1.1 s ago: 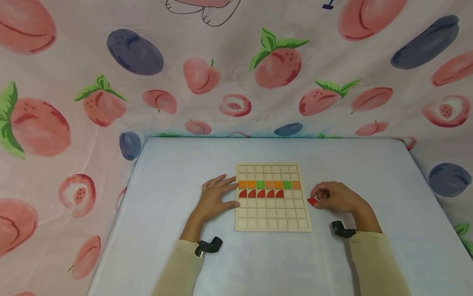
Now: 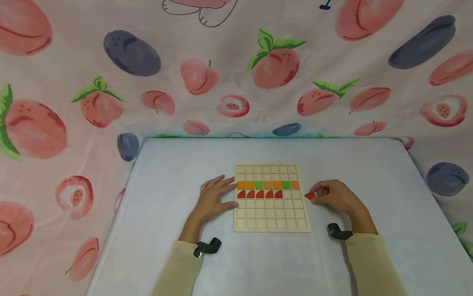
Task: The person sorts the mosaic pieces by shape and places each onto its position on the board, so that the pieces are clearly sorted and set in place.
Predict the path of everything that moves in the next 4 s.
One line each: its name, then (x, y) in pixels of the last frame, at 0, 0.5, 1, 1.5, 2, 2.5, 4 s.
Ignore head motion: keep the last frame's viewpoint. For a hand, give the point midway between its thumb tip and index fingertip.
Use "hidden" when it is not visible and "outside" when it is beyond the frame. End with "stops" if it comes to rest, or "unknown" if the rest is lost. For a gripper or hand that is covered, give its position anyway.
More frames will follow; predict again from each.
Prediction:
red quarter-circle mosaic piece: (310, 196) (310, 195) (307, 194) (299, 191) (293, 193) (288, 193) (287, 194)
right hand: (312, 197) (313, 196) (308, 192) (298, 187) (293, 187) (290, 189) (290, 191)

